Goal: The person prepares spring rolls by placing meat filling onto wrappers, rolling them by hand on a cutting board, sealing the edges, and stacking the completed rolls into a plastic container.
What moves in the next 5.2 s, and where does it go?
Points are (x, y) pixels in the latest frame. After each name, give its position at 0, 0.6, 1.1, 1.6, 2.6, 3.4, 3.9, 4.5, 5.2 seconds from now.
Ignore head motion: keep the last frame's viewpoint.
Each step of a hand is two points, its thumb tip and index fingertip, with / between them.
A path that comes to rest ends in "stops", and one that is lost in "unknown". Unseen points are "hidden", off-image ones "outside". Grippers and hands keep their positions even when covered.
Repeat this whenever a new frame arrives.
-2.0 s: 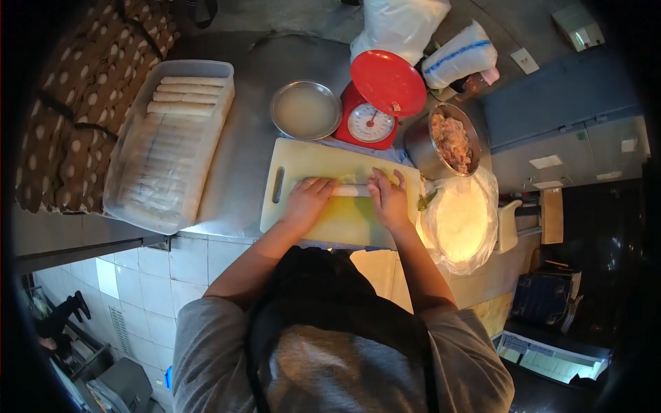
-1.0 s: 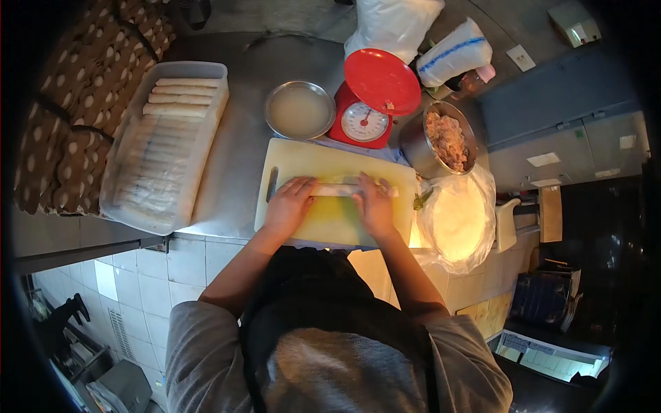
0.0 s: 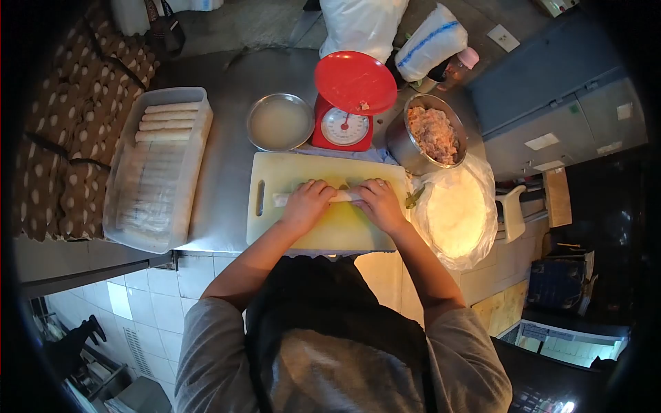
spring roll: (330, 196) (326, 180) (326, 162) (297, 206) (319, 217) (332, 223) (329, 200) (345, 196) (328, 209)
left hand: (327, 205)/(333, 193) (328, 173)/(332, 163) (323, 228)/(323, 215) (312, 197)/(296, 195) (349, 224)/(332, 220) (368, 240)/(350, 236) (363, 204)/(349, 210) (314, 218)/(316, 206) (350, 214)/(336, 213)
right hand: (359, 204)/(353, 191) (345, 185)/(343, 176) (327, 173)/(324, 155) (317, 224)/(317, 209) (345, 260)/(327, 216) (376, 245)/(342, 224) (376, 208)/(339, 195) (372, 197)/(366, 174) (323, 239)/(325, 205)

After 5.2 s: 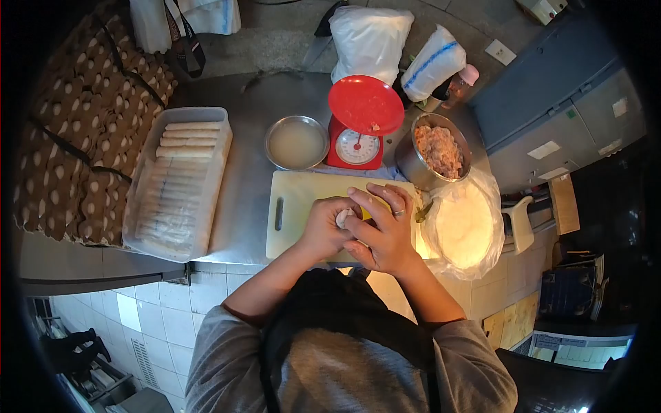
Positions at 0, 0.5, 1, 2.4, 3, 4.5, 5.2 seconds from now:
spring roll: (346, 220) (349, 230) (355, 243) (341, 224) (336, 225) hidden hidden
left hand: (365, 224)/(353, 224) (379, 247)/(355, 244) (383, 264)/(372, 256) (315, 219)/(311, 215) (284, 230)/(279, 220) (169, 170)/(171, 164) (188, 160)/(194, 156)
right hand: (343, 245)/(344, 215) (384, 259)/(359, 230) (367, 266)/(362, 242) (370, 239)/(364, 225) (352, 237)/(346, 221) (201, 172)/(204, 170) (418, 201)/(418, 196)

